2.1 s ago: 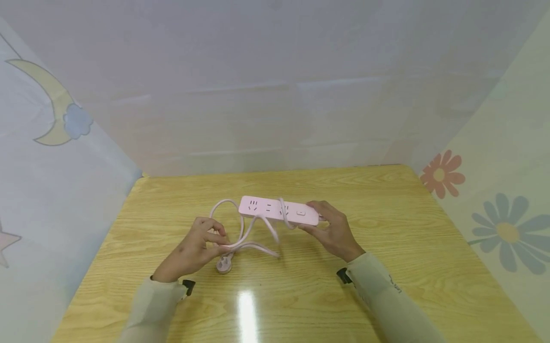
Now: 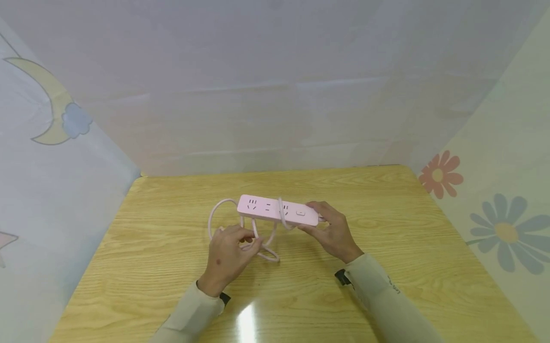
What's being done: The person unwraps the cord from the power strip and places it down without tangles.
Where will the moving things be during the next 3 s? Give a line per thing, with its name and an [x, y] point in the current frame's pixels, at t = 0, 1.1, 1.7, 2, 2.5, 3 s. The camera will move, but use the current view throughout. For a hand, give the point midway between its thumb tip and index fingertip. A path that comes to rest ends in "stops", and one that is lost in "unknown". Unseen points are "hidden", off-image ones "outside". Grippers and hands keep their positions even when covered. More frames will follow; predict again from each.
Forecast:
left hand: [264, 241] [243, 224] [233, 215] [227, 210] [220, 208] [219, 208]

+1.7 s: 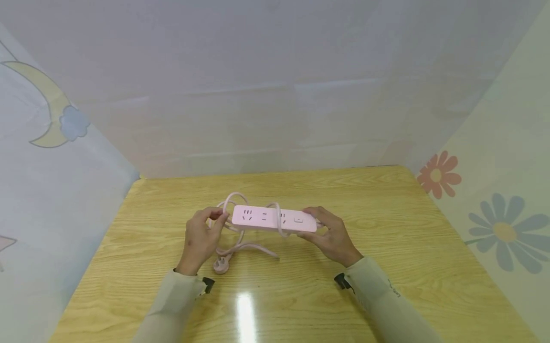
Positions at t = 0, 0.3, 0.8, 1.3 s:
left hand: [232, 216] [226, 212] [219, 209] [218, 210]

